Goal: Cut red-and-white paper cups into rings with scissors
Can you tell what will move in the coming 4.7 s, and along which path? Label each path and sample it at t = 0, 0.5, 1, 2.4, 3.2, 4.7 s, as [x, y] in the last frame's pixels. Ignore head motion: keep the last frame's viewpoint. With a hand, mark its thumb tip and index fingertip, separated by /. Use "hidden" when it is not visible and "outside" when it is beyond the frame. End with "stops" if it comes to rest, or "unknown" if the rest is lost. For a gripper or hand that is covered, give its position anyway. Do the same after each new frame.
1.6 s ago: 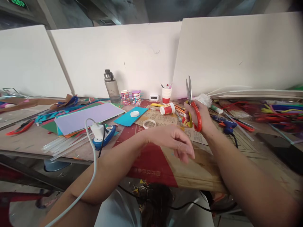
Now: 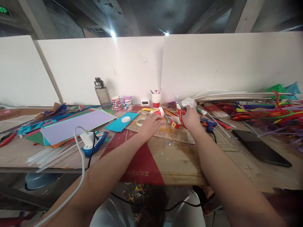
red and yellow scissors: [181, 110] [179, 115] [168, 122] hidden [168, 116] [170, 116]
red paper cup with trimmed rim: [175, 122] [171, 115] [155, 119] [144, 108] [144, 105] [140, 103]
left hand: [161, 120]/[162, 120] [165, 127]/[164, 126] [157, 114]/[159, 112] [142, 103]/[148, 105] [152, 108]/[147, 101] [145, 104]/[145, 109]
right hand: [181, 113]/[184, 109] [174, 114]/[175, 113] [164, 121]/[163, 116] unknown

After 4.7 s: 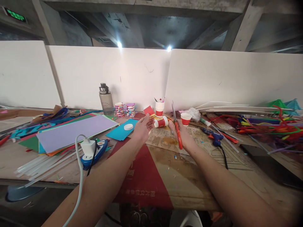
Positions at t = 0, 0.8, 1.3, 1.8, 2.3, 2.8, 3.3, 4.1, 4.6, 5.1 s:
red and yellow scissors: [177, 127] [169, 135] [169, 136] [171, 130] [179, 125] [180, 125] [176, 130] [169, 137] stops
red paper cup with trimmed rim: [149, 112] [145, 111] [146, 111] [148, 109] [168, 119] [166, 123] [148, 113] stops
left hand: [151, 113]/[151, 117] [144, 112]/[145, 114] [147, 112]/[146, 115] [153, 114]/[148, 117] [167, 128]/[164, 127] [168, 123]/[167, 127] [149, 111]/[147, 116] [150, 113]/[147, 117] stops
right hand: [166, 122]/[169, 123] [160, 132]/[162, 134] [159, 133]/[163, 137] [161, 128]/[164, 131] [172, 118]/[171, 121] [166, 123]/[172, 122] unknown

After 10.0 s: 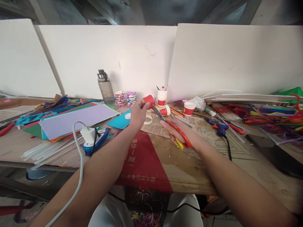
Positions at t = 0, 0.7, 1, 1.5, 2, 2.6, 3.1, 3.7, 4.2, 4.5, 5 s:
red paper cup with trimmed rim: [149, 102] [150, 105] [153, 104] [154, 105] stops
left hand: [150, 104]/[146, 109] [152, 102]/[146, 109] [154, 103]/[148, 110] [155, 101]/[150, 108] [154, 101]/[150, 107] [151, 99]/[151, 103] [153, 100]/[151, 105] [155, 100]/[152, 107] [150, 100]/[151, 103] stops

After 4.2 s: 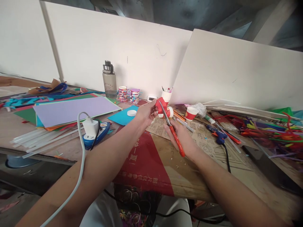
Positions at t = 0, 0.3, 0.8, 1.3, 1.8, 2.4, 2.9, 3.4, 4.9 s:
left hand: [157, 99]/[157, 102] [159, 98]/[157, 102] [157, 99]/[157, 101] [158, 99]/[157, 101] [159, 97]/[156, 102] [165, 99]/[160, 105] [164, 100]/[160, 106] stops

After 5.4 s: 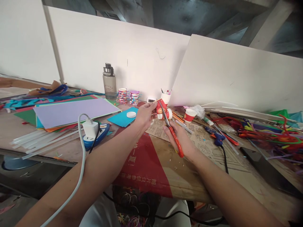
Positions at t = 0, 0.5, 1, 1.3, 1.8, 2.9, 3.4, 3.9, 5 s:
red paper cup with trimmed rim: [161, 107] [160, 107] [161, 107] [161, 107] [161, 106] [162, 105] [161, 106] [161, 106] [156, 112]
left hand: [160, 100]/[156, 106] [160, 99]/[158, 104] [161, 100]/[156, 107] [161, 100]/[157, 106] [160, 101]/[156, 107] [163, 99]/[158, 106] [163, 100]/[158, 107] [161, 99]/[157, 106] [157, 105]/[156, 108]

